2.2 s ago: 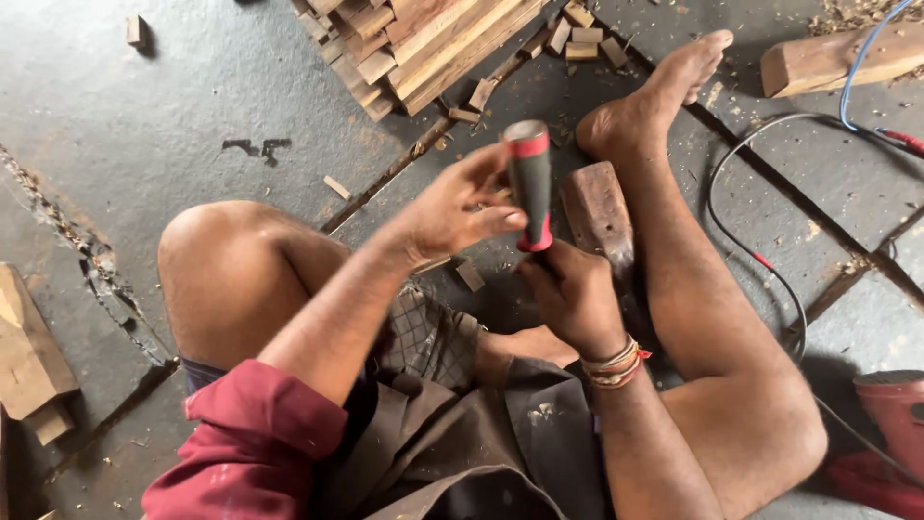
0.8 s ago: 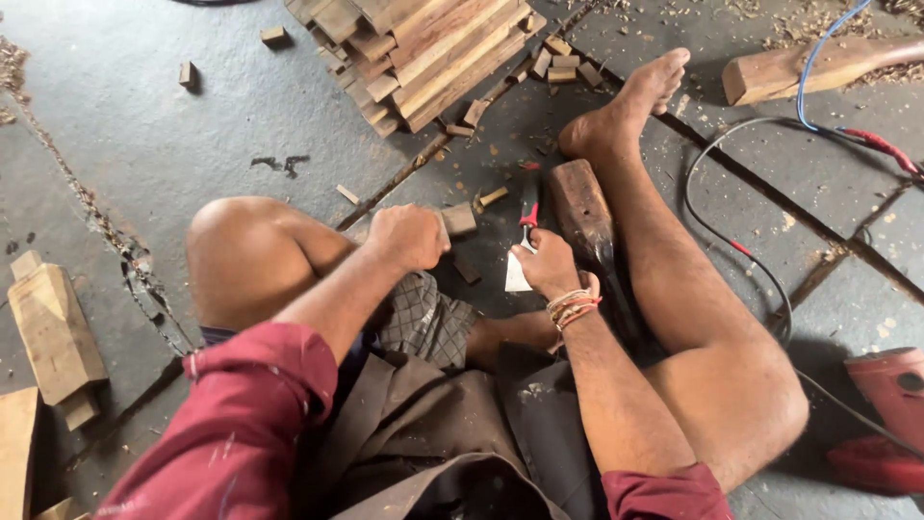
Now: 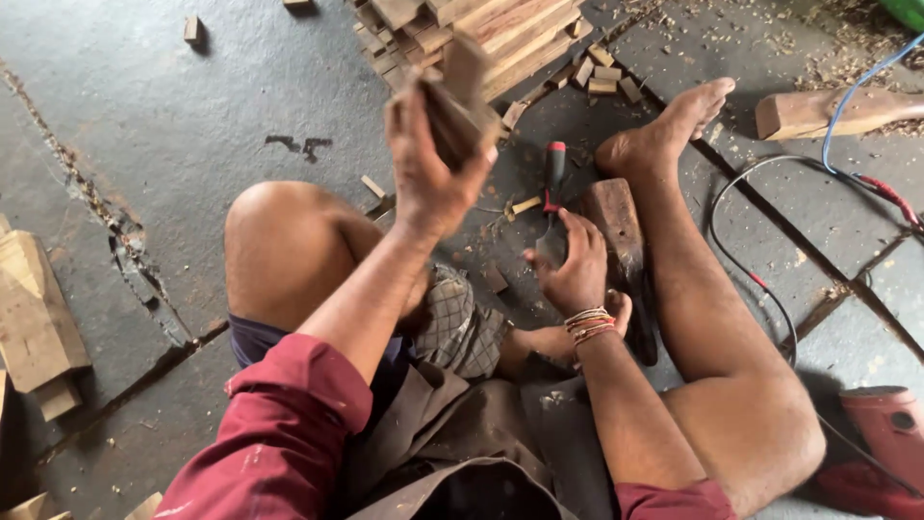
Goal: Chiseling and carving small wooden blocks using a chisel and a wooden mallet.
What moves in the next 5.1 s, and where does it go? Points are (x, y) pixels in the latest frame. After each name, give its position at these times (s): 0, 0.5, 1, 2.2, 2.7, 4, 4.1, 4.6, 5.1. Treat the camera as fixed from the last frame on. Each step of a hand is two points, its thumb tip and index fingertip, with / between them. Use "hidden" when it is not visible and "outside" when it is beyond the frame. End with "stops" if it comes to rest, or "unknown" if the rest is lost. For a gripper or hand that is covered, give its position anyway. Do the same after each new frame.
chisel with red and black handle: (552, 199) (552, 199) (552, 199) (480, 162) (520, 199) (500, 206) (508, 199) (501, 217) (512, 209)
dark wooden mallet: (616, 234) (616, 234) (616, 234) (616, 234) (625, 263) (726, 188) (802, 291) (607, 202) (717, 242)
wooden block with tenon ends: (450, 108) (432, 227) (465, 254) (456, 260) stops
left hand: (491, 160)/(423, 82) (477, 233)/(457, 172) (459, 246)/(452, 235) (506, 162)/(496, 128) (547, 196)/(533, 177) (504, 203)/(507, 193) (508, 207)/(501, 200) (508, 225)/(515, 206) (534, 218)/(513, 209)
right hand: (536, 249)/(564, 217) (511, 268)/(517, 245) (544, 267)/(573, 238) (562, 259)/(576, 245) (613, 319)/(653, 335) (626, 102)/(711, 86) (622, 93)/(703, 90) (611, 279)/(628, 276) (607, 320)/(627, 316)

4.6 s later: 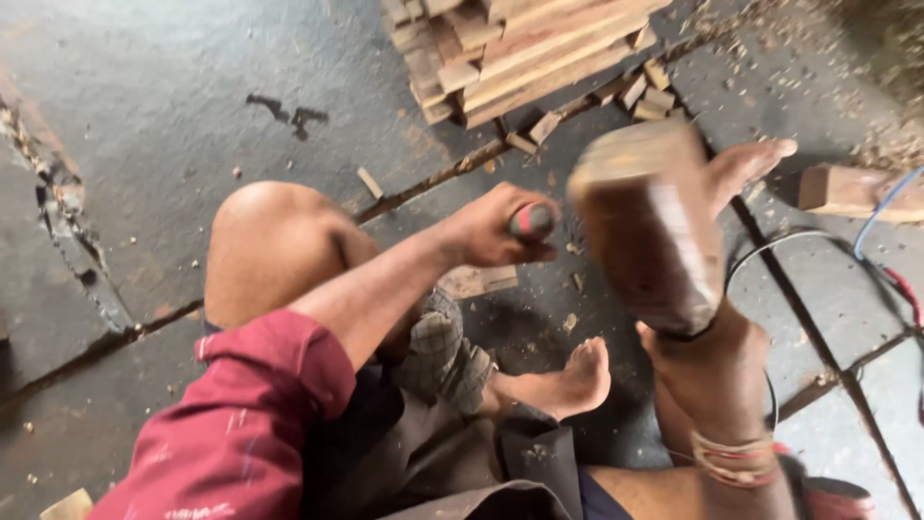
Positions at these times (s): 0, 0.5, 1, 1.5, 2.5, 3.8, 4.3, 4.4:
chisel with red and black handle: (525, 222) (543, 219) (542, 229) (513, 247) (544, 241) (606, 211) (582, 211) (577, 199)
dark wooden mallet: (653, 238) (762, 306) (886, 397) (855, 372) (785, 396) (808, 300) (706, 268) (726, 262)
left hand: (544, 245)/(555, 226) (579, 249)/(558, 235) (569, 253)/(555, 246) (532, 267)/(519, 261) (567, 260)/(555, 251) (601, 224)/(612, 214) (599, 239)/(602, 218) (602, 233)/(608, 208)
right hand: (641, 317)/(660, 318) (630, 358)/(652, 359) (679, 124)/(757, 130) (741, 340)/(768, 349) (670, 379)/(689, 386) (701, 297)/(733, 300) (665, 331)/(690, 314) (679, 327)/(704, 307)

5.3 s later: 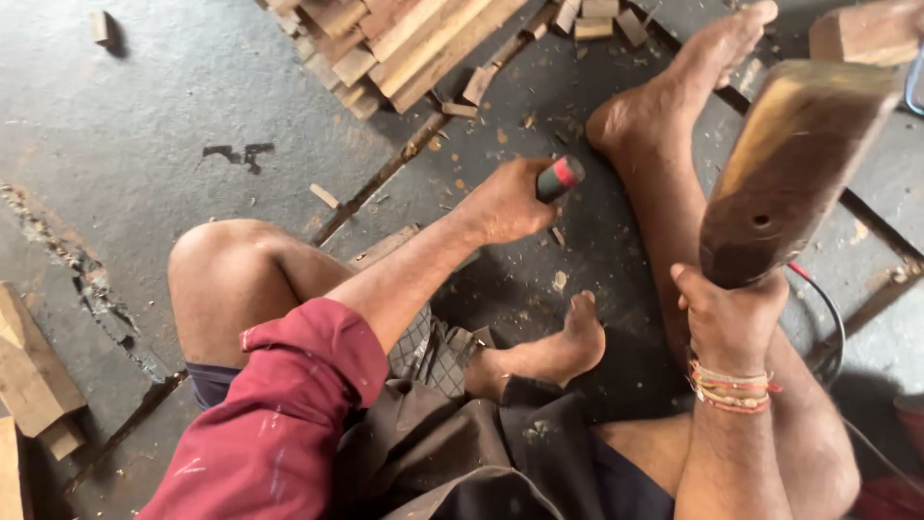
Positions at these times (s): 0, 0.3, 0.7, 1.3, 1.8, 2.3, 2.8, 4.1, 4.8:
chisel with red and black handle: (552, 182) (557, 184) (463, 208) (445, 193) (651, 195) (711, 238) (705, 236) (711, 230) (719, 231)
dark wooden mallet: (783, 181) (633, 208) (678, 192) (603, 210) (607, 200) stops
wooden block with tenon ends: (393, 248) (393, 248) (393, 248) (393, 248) (393, 248) (393, 248) (393, 248) (393, 248) (408, 212)
left hand: (554, 209)/(561, 190) (549, 211)/(559, 191) (508, 226)/(489, 225) (488, 190)/(468, 201) (459, 294)/(484, 276) (417, 274)/(405, 272) (412, 260)/(427, 256) (427, 259)/(412, 232) (434, 229)/(419, 210)
right hand: (676, 264)/(700, 261) (646, 277)/(673, 258) (627, 275)/(658, 252) (606, 283)/(650, 272) (583, 248)/(585, 243) (644, 266)/(641, 268) (640, 258)/(638, 258) (645, 248)/(643, 249) (657, 249)/(653, 241)

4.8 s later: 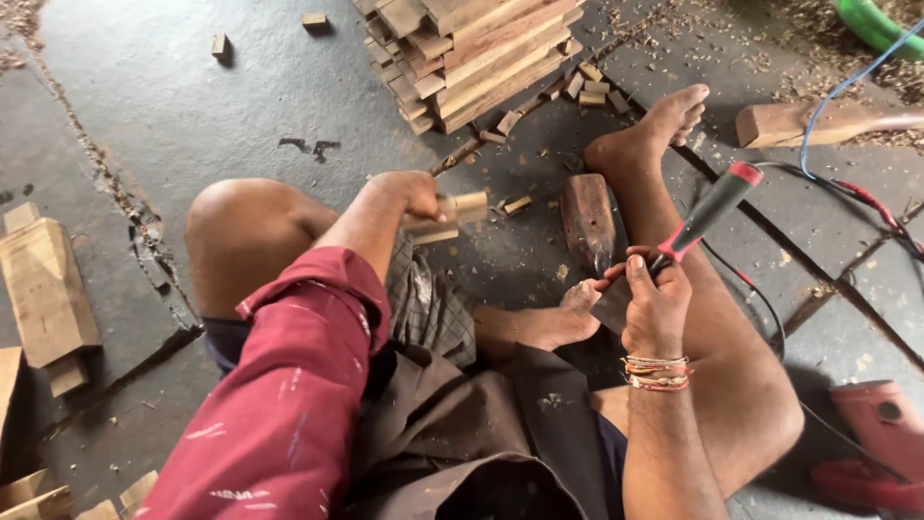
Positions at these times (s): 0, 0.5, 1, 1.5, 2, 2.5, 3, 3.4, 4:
chisel with red and black handle: (681, 241) (656, 232) (543, 211) (368, 125) (433, 160) (475, 145) (477, 128) (466, 130) (474, 140)
dark wooden mallet: (588, 225) (588, 225) (588, 225) (588, 225) (579, 226) (561, 139) (545, 137) (526, 100) (554, 131)
wooden block with tenon ends: (430, 218) (434, 242) (425, 229) (412, 246) (379, 214) stops
left hand: (445, 244)/(432, 229) (453, 279)/(460, 220) (474, 231)/(475, 150) (406, 125)/(381, 113) (464, 173)/(450, 165) (480, 166)/(495, 130) (475, 141)/(492, 110) (475, 154)/(489, 127) (492, 164)/(496, 140)
right hand: (634, 255)/(631, 250) (613, 253)/(611, 241) (516, 237)/(517, 228) (442, 269)/(471, 225) (564, 266)/(618, 228) (540, 220)/(555, 193) (498, 192)/(525, 163) (509, 165)/(544, 144) (528, 182)/(560, 179)

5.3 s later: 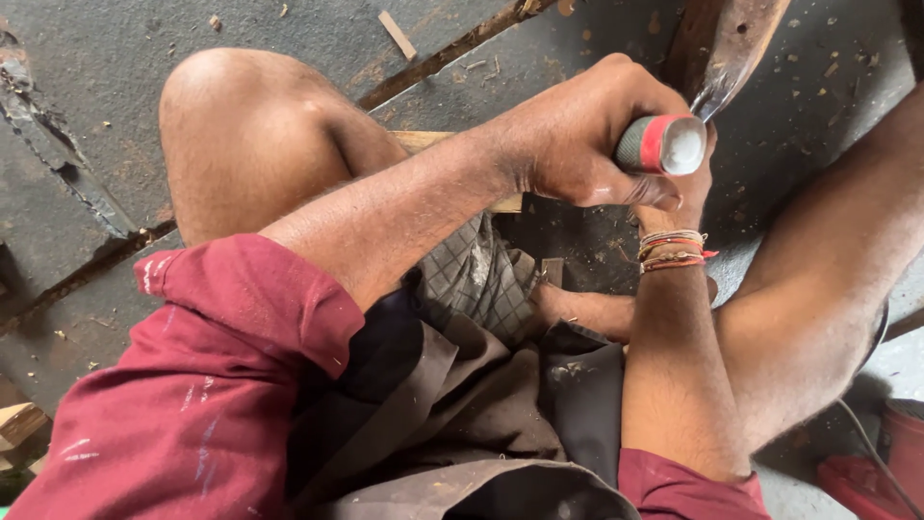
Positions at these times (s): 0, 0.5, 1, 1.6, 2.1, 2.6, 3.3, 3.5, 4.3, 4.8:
chisel with red and black handle: (647, 146) (638, 143) (637, 141) (640, 144) (638, 143) (630, 146) (634, 150) (633, 160) (632, 168) (631, 180)
dark wooden mallet: (726, 51) (710, 46) (712, 46) (714, 43) (899, 151) outside outside outside outside outside
left hand: (666, 209)/(686, 166) (661, 208)/(682, 166) (660, 208)/(678, 165) (663, 206)/(681, 163) (666, 208)/(662, 174) (657, 211)/(646, 184) (674, 208)/(654, 182) (667, 219)/(653, 192) (667, 229)/(655, 200) (661, 235)/(652, 204)
right hand: (636, 133)/(689, 104) (637, 134)/(687, 107) (616, 142)/(681, 110) (638, 131)/(684, 108) (847, 154)/(853, 150) outside (897, 399)/outside (856, 379)/outside (840, 373)/(899, 361) (830, 368)/(890, 352)

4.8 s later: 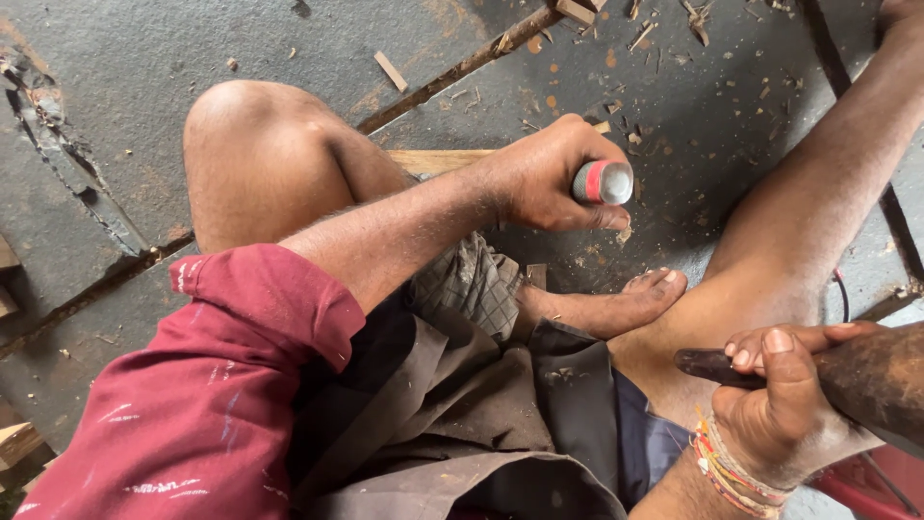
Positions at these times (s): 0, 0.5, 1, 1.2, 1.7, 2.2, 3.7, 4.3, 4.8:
dark wooden mallet: (875, 383) (865, 380) (863, 378) (860, 374) (859, 370) (856, 366) (850, 357) stops
right hand: (781, 344)/(832, 327) (775, 339)/(824, 326) (771, 336)/(813, 326) (771, 335)/(812, 326) (770, 333)/(813, 323) (770, 330)/(816, 322) (756, 331)/(798, 324) (763, 325)/(801, 315) (762, 324)/(800, 315)

